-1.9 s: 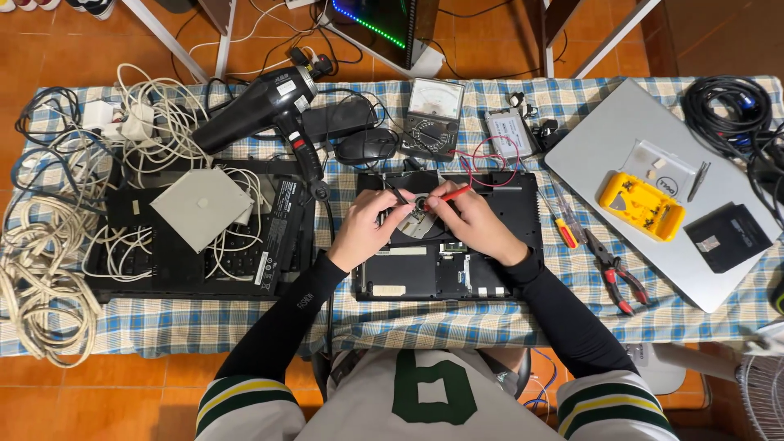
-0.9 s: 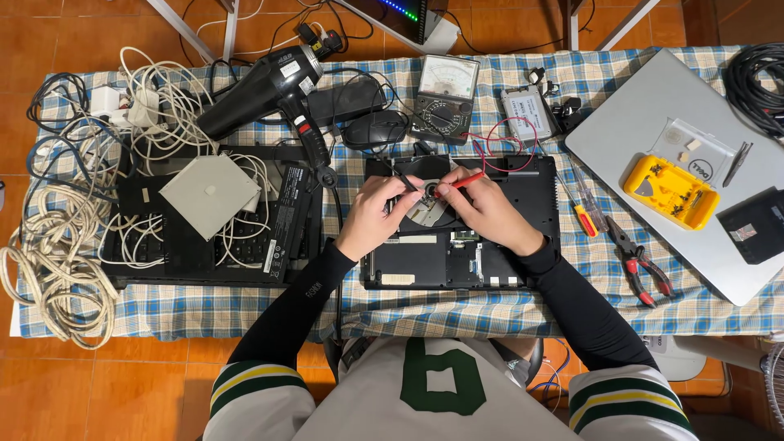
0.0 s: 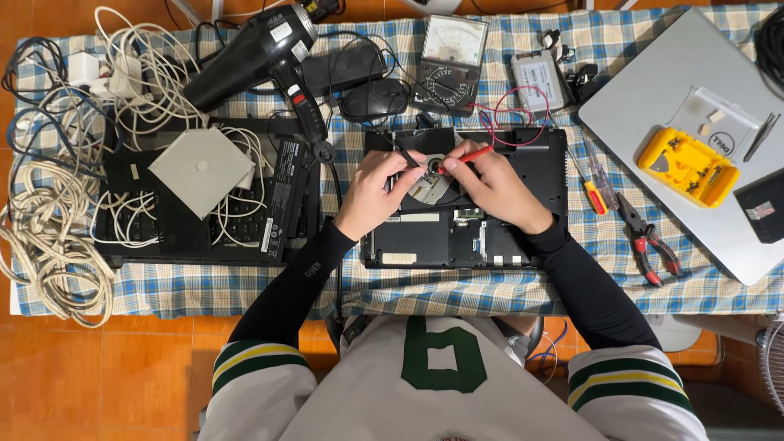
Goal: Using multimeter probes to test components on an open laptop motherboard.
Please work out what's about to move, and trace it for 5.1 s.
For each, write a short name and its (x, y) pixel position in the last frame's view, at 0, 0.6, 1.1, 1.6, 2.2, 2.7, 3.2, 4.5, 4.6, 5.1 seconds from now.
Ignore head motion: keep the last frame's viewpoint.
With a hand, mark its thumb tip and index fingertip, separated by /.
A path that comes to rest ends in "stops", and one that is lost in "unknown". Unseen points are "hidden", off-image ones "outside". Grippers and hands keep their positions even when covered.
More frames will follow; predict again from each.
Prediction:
right hand: (448, 163)/(447, 165) (458, 154)/(457, 149) (464, 149)/(473, 150) (453, 161)/(463, 165) stops

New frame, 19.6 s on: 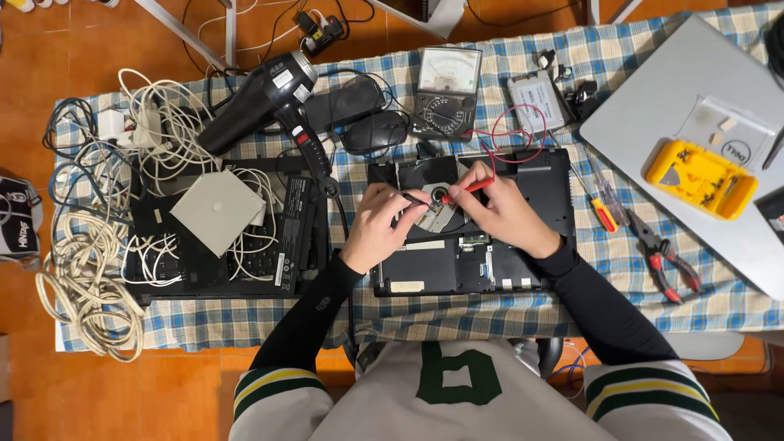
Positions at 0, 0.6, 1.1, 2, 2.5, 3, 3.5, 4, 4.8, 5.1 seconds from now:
red multimeter probe: (469, 189) (468, 189) (467, 192) (467, 199) (466, 200) (466, 202) (475, 199) (467, 203) (466, 209) (466, 210)
right hand: (455, 193)/(461, 191) (453, 194)/(461, 192) (452, 194)/(461, 194) (451, 200)/(457, 200) (449, 201)/(457, 202) (448, 202)/(460, 204) (457, 201)/(468, 205) (451, 206)/(461, 204) (449, 214)/(455, 211) (448, 216)/(455, 214)

